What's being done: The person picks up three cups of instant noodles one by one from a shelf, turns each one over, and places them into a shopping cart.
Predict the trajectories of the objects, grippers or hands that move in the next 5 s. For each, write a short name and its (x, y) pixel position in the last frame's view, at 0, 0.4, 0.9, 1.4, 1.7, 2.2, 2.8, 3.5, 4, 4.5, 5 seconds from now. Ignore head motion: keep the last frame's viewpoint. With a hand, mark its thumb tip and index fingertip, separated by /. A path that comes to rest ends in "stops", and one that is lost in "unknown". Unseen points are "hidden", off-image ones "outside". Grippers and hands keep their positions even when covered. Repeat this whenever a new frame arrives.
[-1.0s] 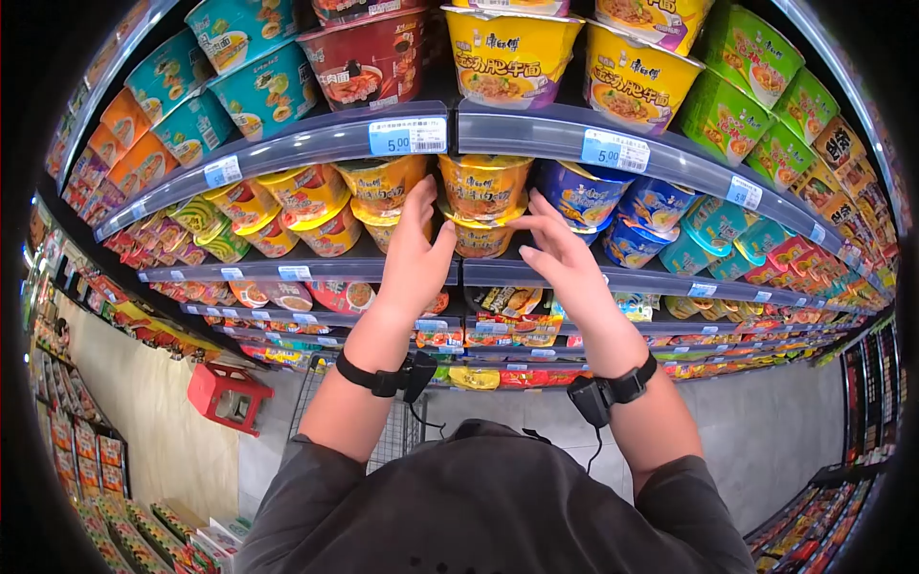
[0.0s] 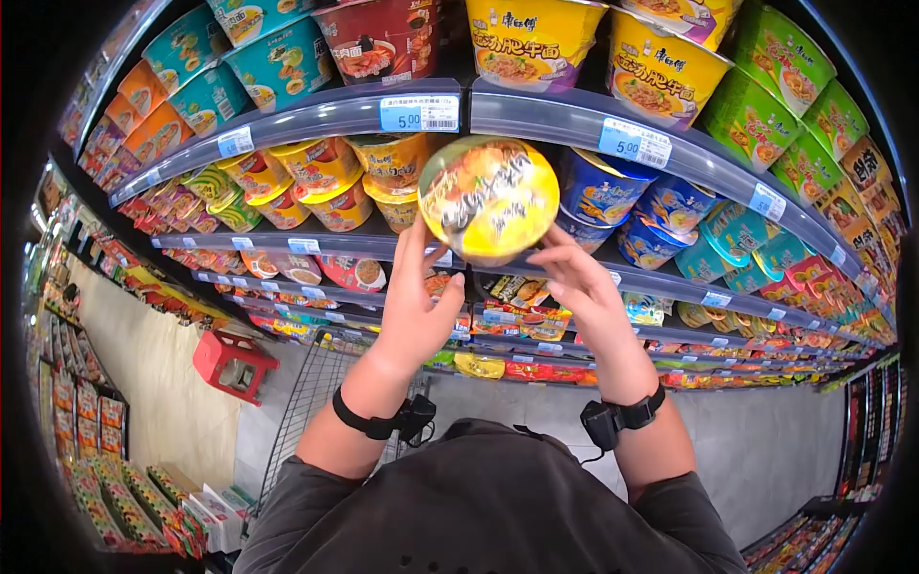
yellow instant noodle cup: (488, 201) (529, 323) (555, 401) (558, 418) (562, 395) (546, 285) (525, 280) (568, 414) (538, 452) (391, 541) outside
left hand: (455, 278)/(429, 210) (492, 366)/(484, 311) (539, 437)/(528, 397) (550, 458)/(523, 420) (552, 441)/(528, 393) (515, 351)/(494, 282) (492, 339)/(474, 265) (565, 474)/(537, 414) (524, 513)/(503, 466) outside/(376, 555) outside
right hand: (548, 289)/(534, 261) (590, 364)/(573, 315) (604, 426)/(564, 391) (605, 434)/(567, 405) (617, 421)/(580, 375) (633, 357)/(604, 274) (620, 359)/(579, 282) (634, 438)/(592, 403) (605, 477)/(564, 438) (451, 556)/(410, 527) outside/(341, 570)

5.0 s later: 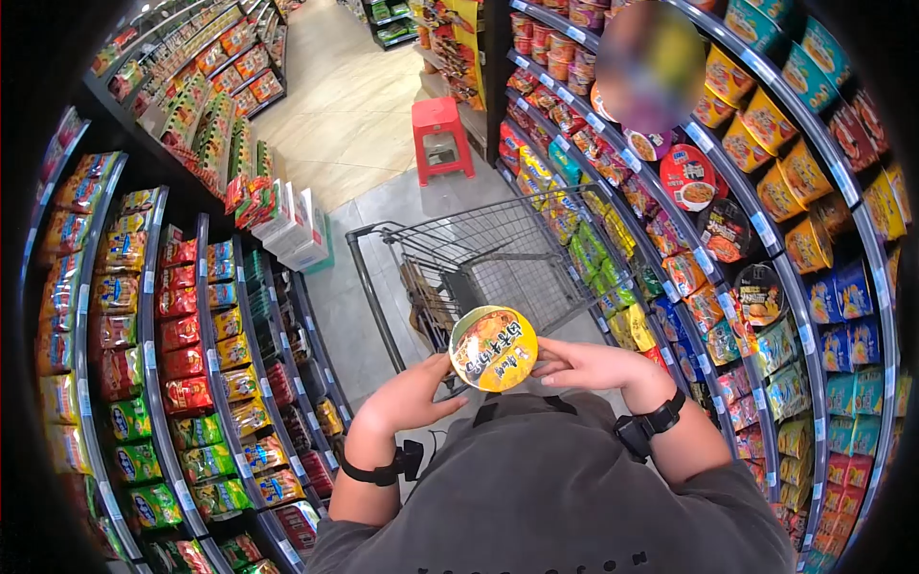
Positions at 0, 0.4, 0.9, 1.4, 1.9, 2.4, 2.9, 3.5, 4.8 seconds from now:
yellow instant noodle cup: (492, 349) (498, 339) (499, 273) (523, 312) (515, 327) (511, 325) (511, 325) (511, 325) hidden
left hand: (467, 402)/(464, 359) (470, 385)/(468, 348) (480, 306)/(474, 274) (503, 316)/(499, 317) (508, 332)/(498, 337) (503, 324)/(500, 325) (455, 312)/(452, 306) (406, 360)/(406, 350) (702, 360)/(704, 349)
right hand: (546, 384)/(520, 340) (545, 365)/(521, 330) (543, 287)/(519, 267) (537, 299)/(530, 301) (525, 318)/(524, 318) (544, 310)/(544, 317) (528, 294)/(524, 301) (556, 312)/(549, 317) (758, 452)/(754, 441)

